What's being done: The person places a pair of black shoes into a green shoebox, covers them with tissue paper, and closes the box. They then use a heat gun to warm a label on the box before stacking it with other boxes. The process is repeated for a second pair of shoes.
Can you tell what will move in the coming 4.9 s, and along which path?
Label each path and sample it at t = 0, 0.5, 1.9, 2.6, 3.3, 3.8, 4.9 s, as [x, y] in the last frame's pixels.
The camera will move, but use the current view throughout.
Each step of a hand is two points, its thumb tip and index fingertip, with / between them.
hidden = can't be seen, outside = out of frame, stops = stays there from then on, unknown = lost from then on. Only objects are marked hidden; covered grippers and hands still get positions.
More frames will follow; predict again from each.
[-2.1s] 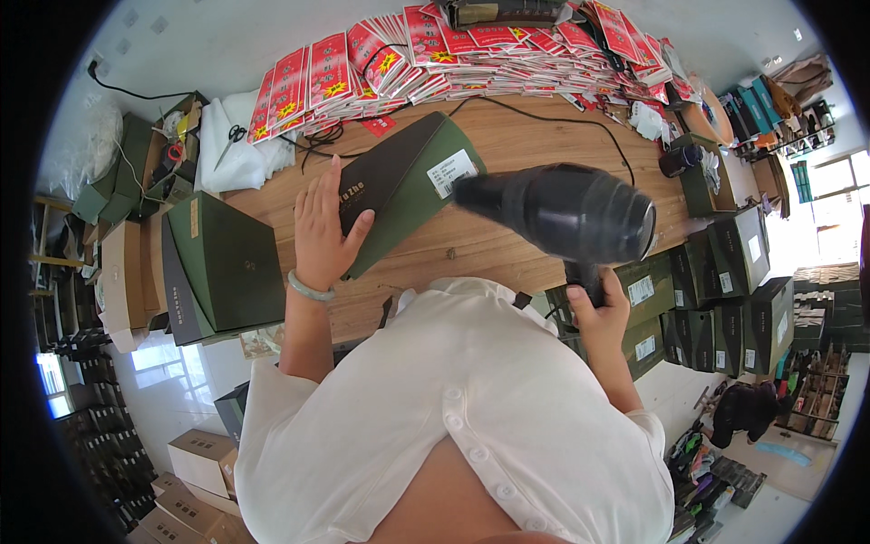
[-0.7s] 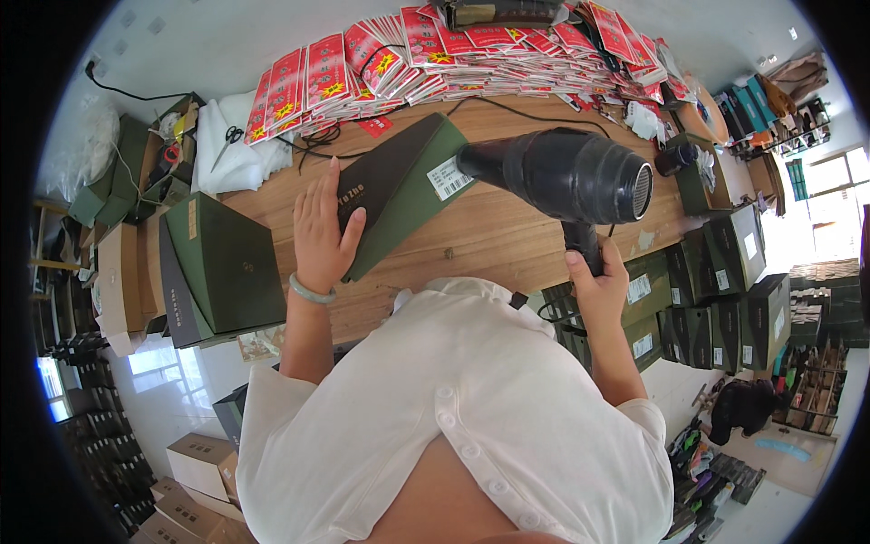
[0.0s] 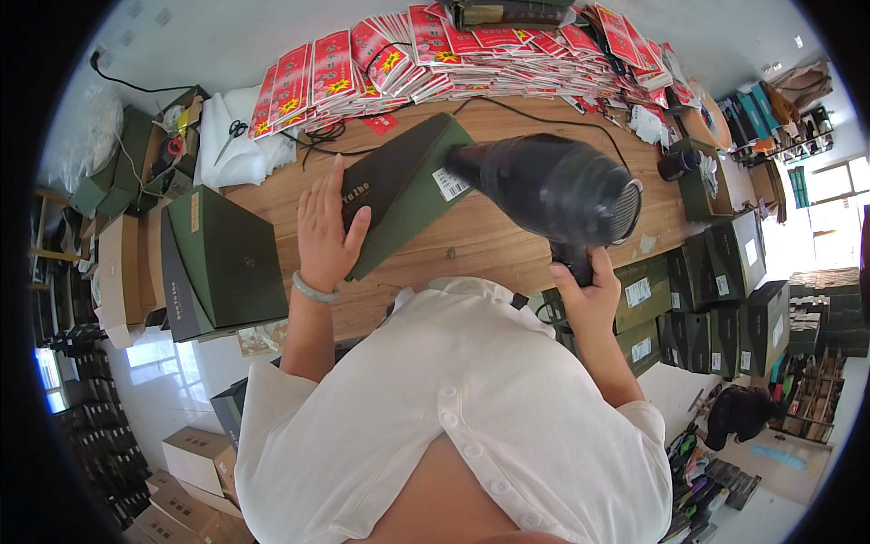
black hair dryer: [555, 189] [564, 200] [572, 213] [575, 201] [550, 189] [547, 191] [571, 185]
right hand: [546, 266]/[572, 245] [552, 279]/[576, 257] [560, 284]/[582, 267] [562, 276]/[579, 264] [542, 269]/[567, 246] [544, 271]/[569, 246] [567, 261]/[585, 248]

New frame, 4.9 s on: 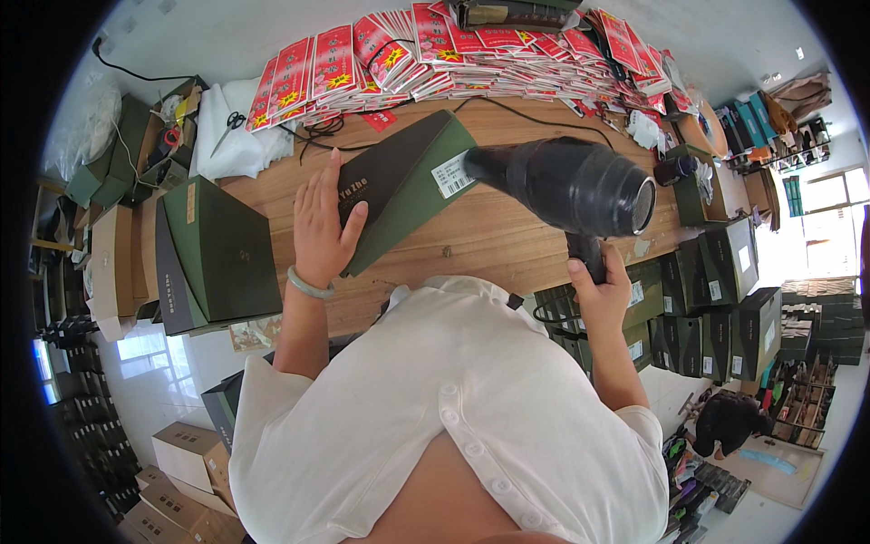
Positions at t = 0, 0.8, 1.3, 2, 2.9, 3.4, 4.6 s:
black hair dryer: [572, 186] [573, 194] [566, 211] [587, 164] [582, 174] stops
green and black shoebox with shipping sticker: [402, 185] [400, 186] [397, 186] [402, 182] [444, 199] [443, 204] [434, 200]
white barcode label: [453, 174] [453, 174] [453, 174] [453, 174] [495, 192] [486, 203] [485, 197]
left hand: [364, 202]/[337, 153] [362, 204]/[335, 154] [360, 204]/[334, 154] [367, 204]/[338, 152] [415, 274]/[409, 190] [425, 276]/[416, 197] [434, 264]/[419, 190]
right hand: [567, 262]/[584, 250] [565, 267]/[583, 255] [552, 281]/[574, 267] [576, 233]/[583, 240] [566, 187]/[579, 186] [499, 184]/[496, 166] [503, 184]/[494, 164]

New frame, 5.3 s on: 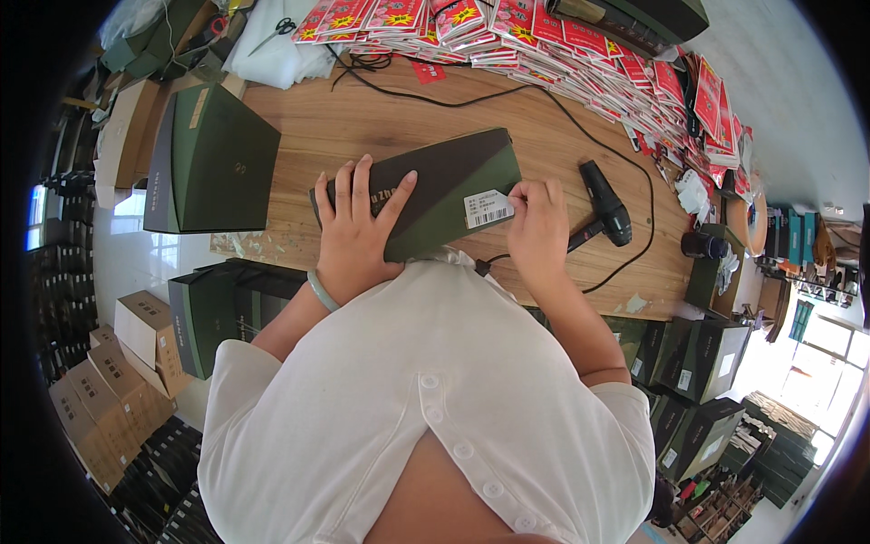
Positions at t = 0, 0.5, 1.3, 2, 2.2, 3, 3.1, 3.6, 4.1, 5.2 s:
green and black shoebox with shipping sticker: [428, 193] [427, 192] [428, 193] [460, 147] [514, 111] [538, 92] stops
green and black shoebox: [212, 162] [212, 162] [212, 162] [212, 162] [212, 162] [212, 162] [206, 166] [308, 168] [377, 198] [378, 199]
white barcode label: [488, 207] [487, 207] [492, 219] [569, 239] [578, 248] [569, 245] [554, 231] [477, 218] [452, 216] [446, 221]
left hand: [404, 253]/[416, 173] [399, 254]/[418, 174] [399, 254]/[419, 175] [428, 204]/[456, 123] [489, 145]/[522, 77] [215, 138]/[160, 116] [208, 153]/[163, 130] [317, 211]/[315, 117] [399, 257]/[437, 196] [401, 259]/[442, 240]
right hand: [519, 200]/[518, 194] [511, 205]/[517, 194] [527, 222]/[527, 219] [562, 237]/[579, 232] [569, 248]/[589, 246] [563, 247]/[581, 236] [545, 237]/[564, 221] [466, 225]/[497, 201] [447, 223]/[481, 203] [466, 213]/[478, 205]

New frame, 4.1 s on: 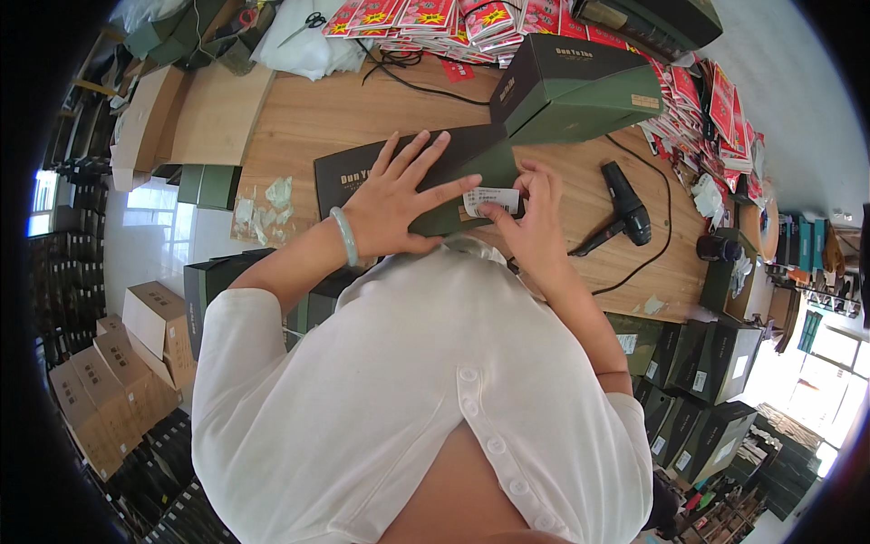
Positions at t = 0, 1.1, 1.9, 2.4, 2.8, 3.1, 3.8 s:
left hand: [436, 239]/[480, 179] [438, 242]/[482, 224] [460, 233]/[493, 185] [454, 241]/[491, 217] [449, 228]/[432, 199] [453, 228]/[434, 197] [451, 220]/[438, 175]
right hand: [485, 208]/[519, 189] [504, 199]/[515, 191] [512, 165]/[515, 177] [500, 197]/[519, 182] [463, 241]/[477, 183] [489, 229]/[518, 176] [472, 132]/[528, 89]

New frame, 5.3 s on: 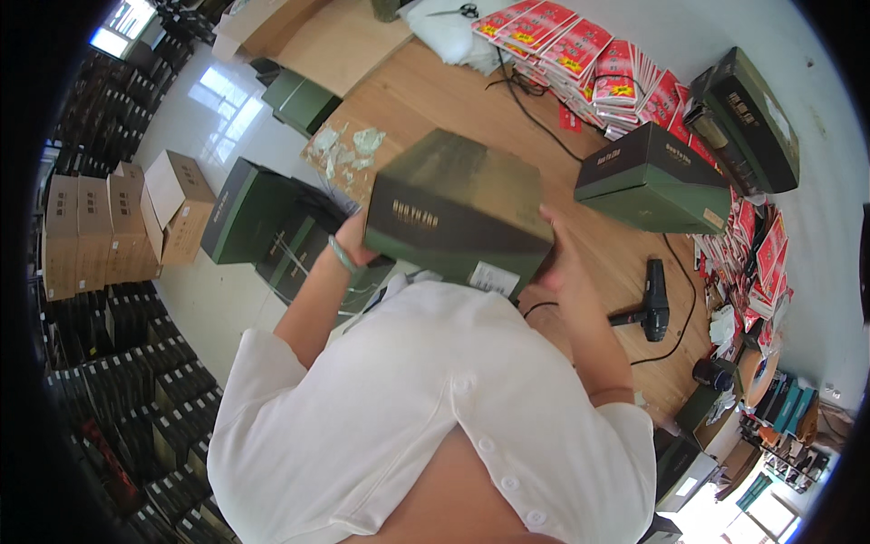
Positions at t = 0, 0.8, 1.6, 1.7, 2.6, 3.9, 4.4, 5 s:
green and black shoebox with shipping sticker: [652, 182] [652, 182] [652, 182] [652, 182] [614, 250] [389, 455] [350, 427] [243, 445]
green and black shoebox: [458, 214] [432, 155] [392, 92] [384, 89] [399, 86] stops
white barcode label: [493, 280] [458, 208] hidden hidden hidden [379, 167] stops
left hand: [379, 200]/[400, 201] [348, 126]/[377, 130] [414, 160]/[417, 126] [401, 153]/[406, 120] [497, 274]/[490, 244] [382, 482]/[400, 463] [338, 464]/[374, 455] [272, 469]/[289, 482]
right hand: [548, 207]/[514, 212] [522, 150]/[483, 165] [439, 139]/[445, 131] [484, 133]/[491, 126] [626, 304]/[617, 289] [432, 278]/[430, 264] [403, 290]/[399, 277] [419, 308]/[421, 291]

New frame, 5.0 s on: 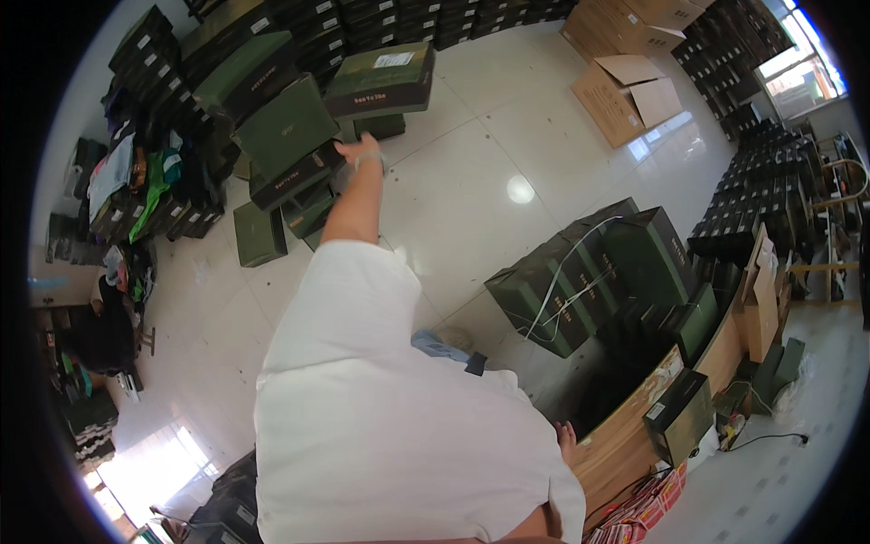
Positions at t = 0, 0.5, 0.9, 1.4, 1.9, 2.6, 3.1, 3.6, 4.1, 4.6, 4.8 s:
green and black shoebox with shipping sticker: [381, 80] [412, 132] [412, 132] [412, 132] hidden hidden hidden hidden hidden hidden hidden
green and black shoebox: [652, 256] [652, 256] [652, 256] [652, 256] [659, 252] [635, 265] [620, 354] [631, 465] [566, 504] [547, 480] [556, 484]
left hand: [367, 134]/[335, 145] [447, 302]/[439, 280] [441, 273]/[442, 252] [528, 314]/[543, 297] [641, 260]/[670, 238] [620, 252]/[656, 249] [586, 338]/[633, 330] [617, 450]/[670, 455] [535, 493]/[556, 512] [580, 426]/[565, 420] [596, 433]/[576, 428]
right hand: [566, 428]/[569, 422] [551, 447]/[555, 442] [506, 465]/[508, 463] [500, 484]/[516, 485] [470, 498]/[474, 506] [468, 490]/[464, 501] [454, 518]/[462, 527] outside [515, 538]/[518, 520] [494, 513]/[495, 498] [503, 516]/[496, 500]

